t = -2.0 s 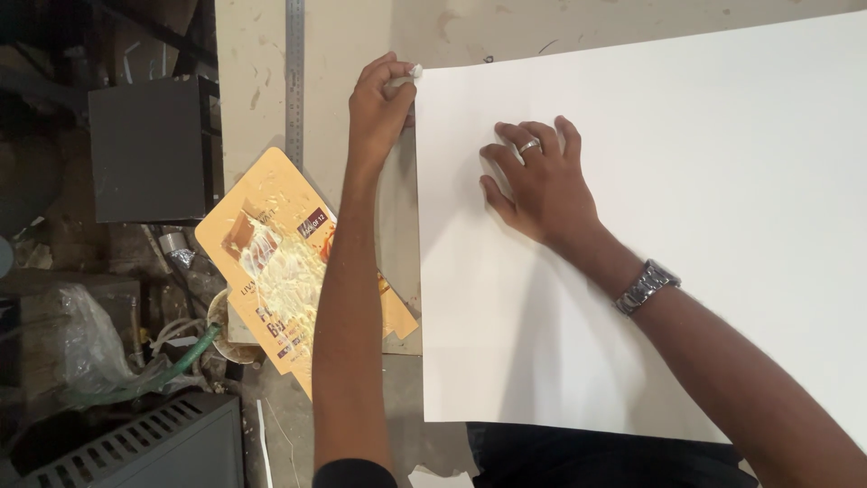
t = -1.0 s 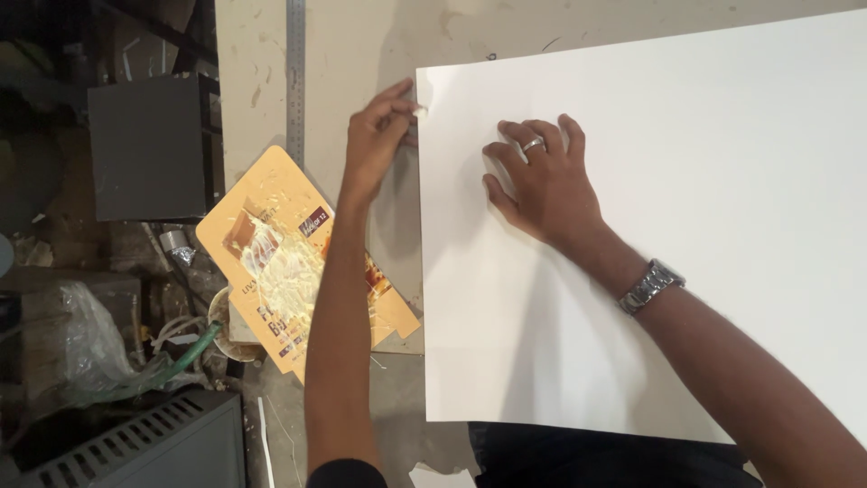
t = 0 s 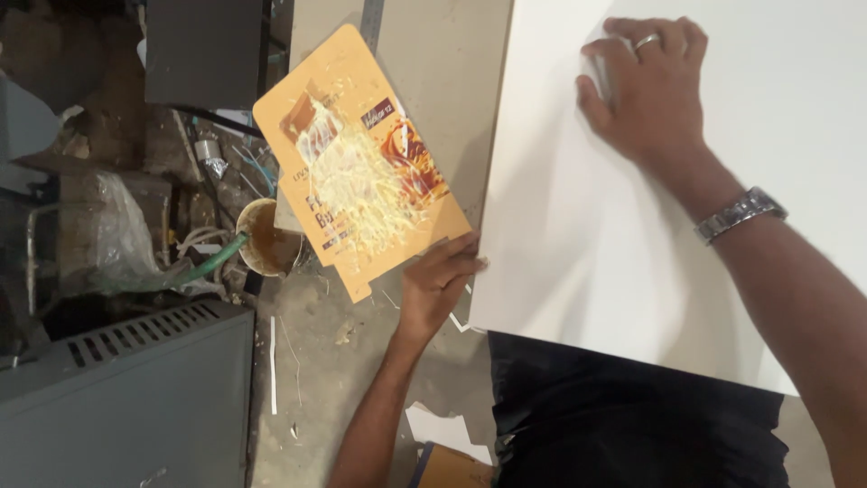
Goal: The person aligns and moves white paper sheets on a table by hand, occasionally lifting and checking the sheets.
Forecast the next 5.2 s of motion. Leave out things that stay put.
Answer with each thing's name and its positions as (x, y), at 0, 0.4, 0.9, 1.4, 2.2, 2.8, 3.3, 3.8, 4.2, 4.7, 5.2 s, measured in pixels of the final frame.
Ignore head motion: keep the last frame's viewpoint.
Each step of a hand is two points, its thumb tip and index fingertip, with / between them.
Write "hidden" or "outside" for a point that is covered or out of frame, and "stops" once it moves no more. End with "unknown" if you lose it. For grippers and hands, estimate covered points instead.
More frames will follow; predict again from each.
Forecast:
left hand: (469, 267)/(479, 259) (465, 337)/(472, 336) (468, 337)/(480, 332) (437, 331)/(471, 329) (346, 192)/(328, 158) (331, 197)/(319, 167) (332, 249)/(325, 229) (321, 243)/(334, 212) (446, 98)/(458, 35) outside (500, 19)/(511, 14)
right hand: (591, 85)/(600, 64) (600, 97)/(600, 76) (599, 98)/(608, 70) (598, 95)/(599, 73) (598, 99)/(598, 79) (604, 95)/(605, 73) (606, 93)/(604, 70) (601, 85)/(601, 66) (574, 83)/(584, 61) stops

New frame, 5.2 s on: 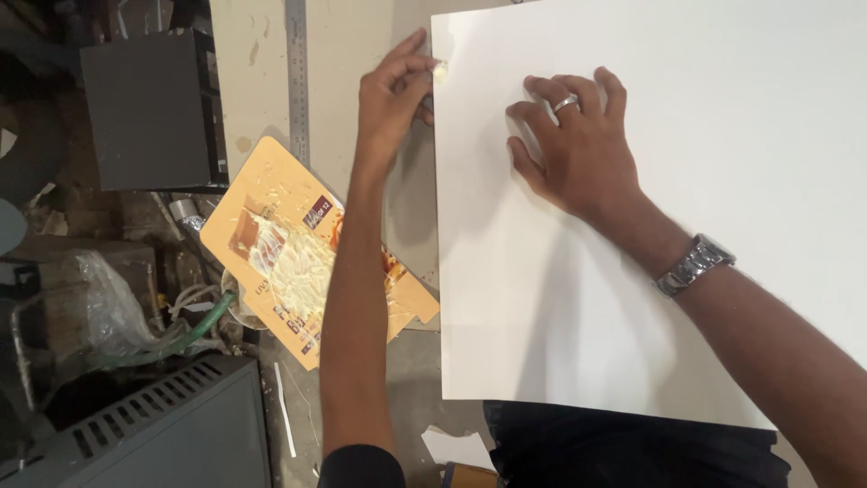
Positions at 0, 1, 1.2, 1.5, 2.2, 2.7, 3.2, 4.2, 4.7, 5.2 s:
large white paper sheet: (671, 203) (671, 203) (671, 203) (671, 203) (671, 203) (671, 203) (671, 203) (633, 209) (628, 211) (635, 217)
left hand: (428, 76)/(439, 67) (441, 291)/(455, 278) (442, 325)/(456, 311) (447, 371)/(459, 358) (427, 255)/(449, 219) (451, 318)/(462, 310) (502, 422)/(486, 384) (513, 394)/(531, 321) (513, 388)/(526, 314) (521, 396)/(532, 315)
right hand: (516, 145)/(518, 111) (542, 137)/(539, 115) (549, 139)/(544, 115) (550, 135)/(559, 112) (546, 135)/(557, 112) (545, 127)/(564, 109) (543, 129)/(572, 125) outside unknown

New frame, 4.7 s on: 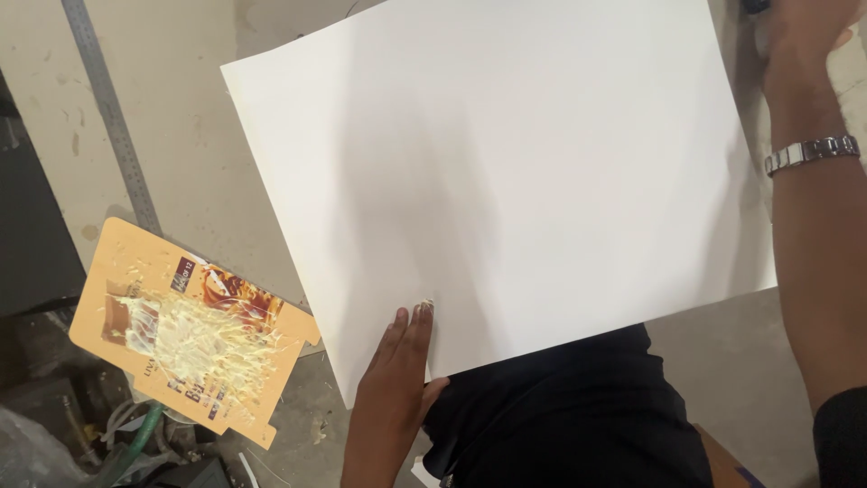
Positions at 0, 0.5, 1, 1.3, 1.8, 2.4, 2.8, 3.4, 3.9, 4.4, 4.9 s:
large white paper sheet: (501, 176) (508, 179) (499, 189) (487, 163) (339, 102) outside outside hidden hidden hidden hidden
large white paper sheet: hidden hidden hidden (576, 138) (576, 138) (576, 138) (576, 138) (576, 138) (576, 138) (576, 138) (570, 114)
left hand: (443, 380)/(428, 305) (450, 386)/(433, 305) (436, 379)/(433, 345) (363, 387)/(347, 370) (380, 262)/(281, 263) (387, 423)/(313, 434) (405, 402)/(320, 414) (334, 409)/(324, 347) (443, 349)/(370, 331) (367, 393)/(311, 416) (278, 439)/(217, 484)

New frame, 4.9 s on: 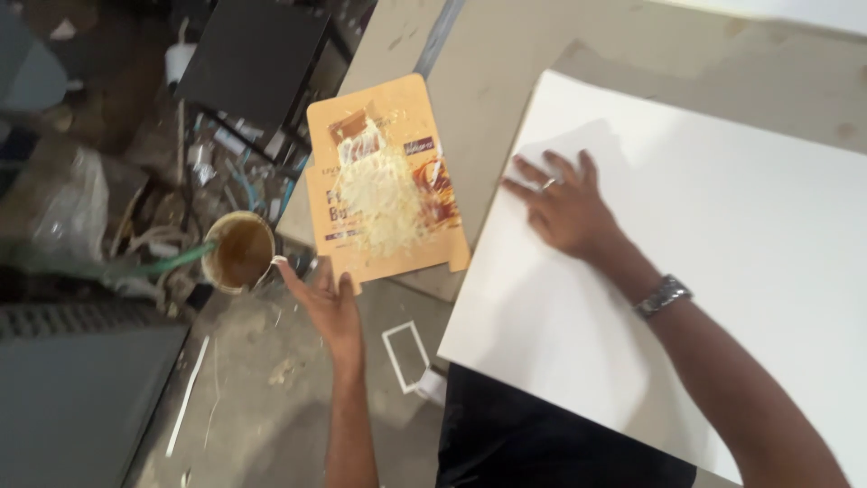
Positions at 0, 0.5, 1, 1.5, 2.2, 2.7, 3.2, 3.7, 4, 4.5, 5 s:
large white paper sheet: (684, 285) (688, 293) (703, 295) (698, 291) (688, 291) (690, 289) (691, 289) (696, 292) (697, 286) (695, 291) (708, 290)
left hand: (345, 277)/(277, 263) (478, 342)/(429, 297) (476, 382)/(478, 301) (457, 333)/(480, 301) (464, 333)/(476, 302) (465, 330)/(478, 304) (467, 334)/(486, 302) (457, 334)/(481, 298) (467, 335)/(485, 304) (460, 348)/(422, 317) (465, 348)/(424, 315)
right hand: (528, 213)/(506, 179) (515, 220)/(496, 184) (516, 219)/(505, 202) (532, 205)/(517, 176) (681, 157)/(717, 126) (684, 146)/(714, 125) (688, 144)/(711, 127) (692, 143)/(708, 129) (691, 139)/(710, 124) (690, 143)/(708, 127) (609, 171)/(610, 154)

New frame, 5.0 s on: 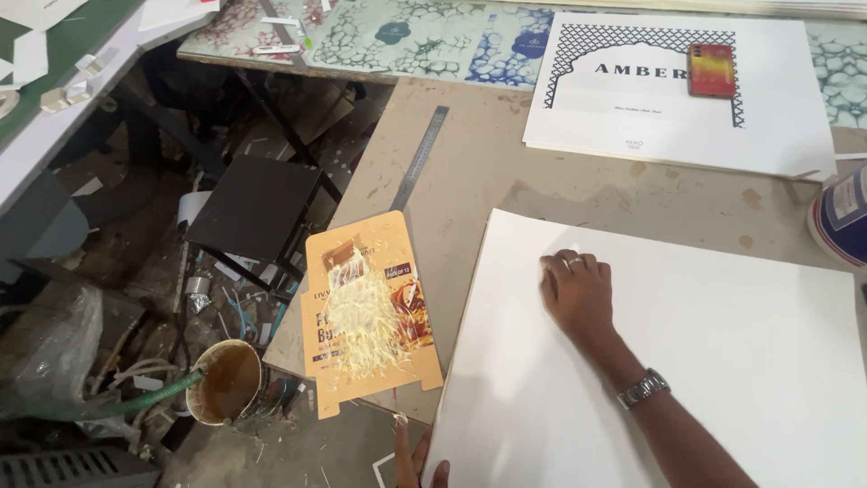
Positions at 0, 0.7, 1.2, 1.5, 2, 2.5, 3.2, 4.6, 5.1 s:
left hand: (440, 459)/(397, 425) (451, 450)/(404, 423) (492, 399)/(469, 357) (486, 397)/(460, 355) (495, 393)/(463, 349) (493, 394)/(465, 352) (497, 393)/(472, 352) stops

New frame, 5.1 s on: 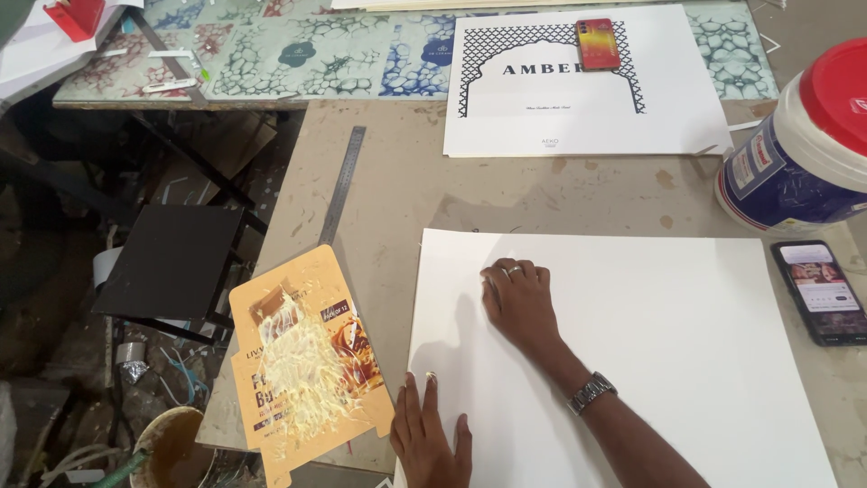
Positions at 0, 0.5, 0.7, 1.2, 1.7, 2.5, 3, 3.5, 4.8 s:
left hand: (461, 418)/(428, 381) (462, 417)/(428, 380) (462, 416)/(429, 380) (464, 415)/(432, 378) (465, 416)/(435, 378) (467, 415)/(432, 376) (464, 416)/(429, 377) (357, 417)/(330, 392) (303, 341)/(294, 318)
right hand: (486, 287)/(485, 276) (487, 288)/(487, 277) (487, 286)/(487, 276) (486, 287)/(486, 276) (486, 288)/(486, 276) (487, 285)/(487, 273) (485, 286)/(486, 273) (497, 283)/(502, 274) (499, 279)/(503, 275)

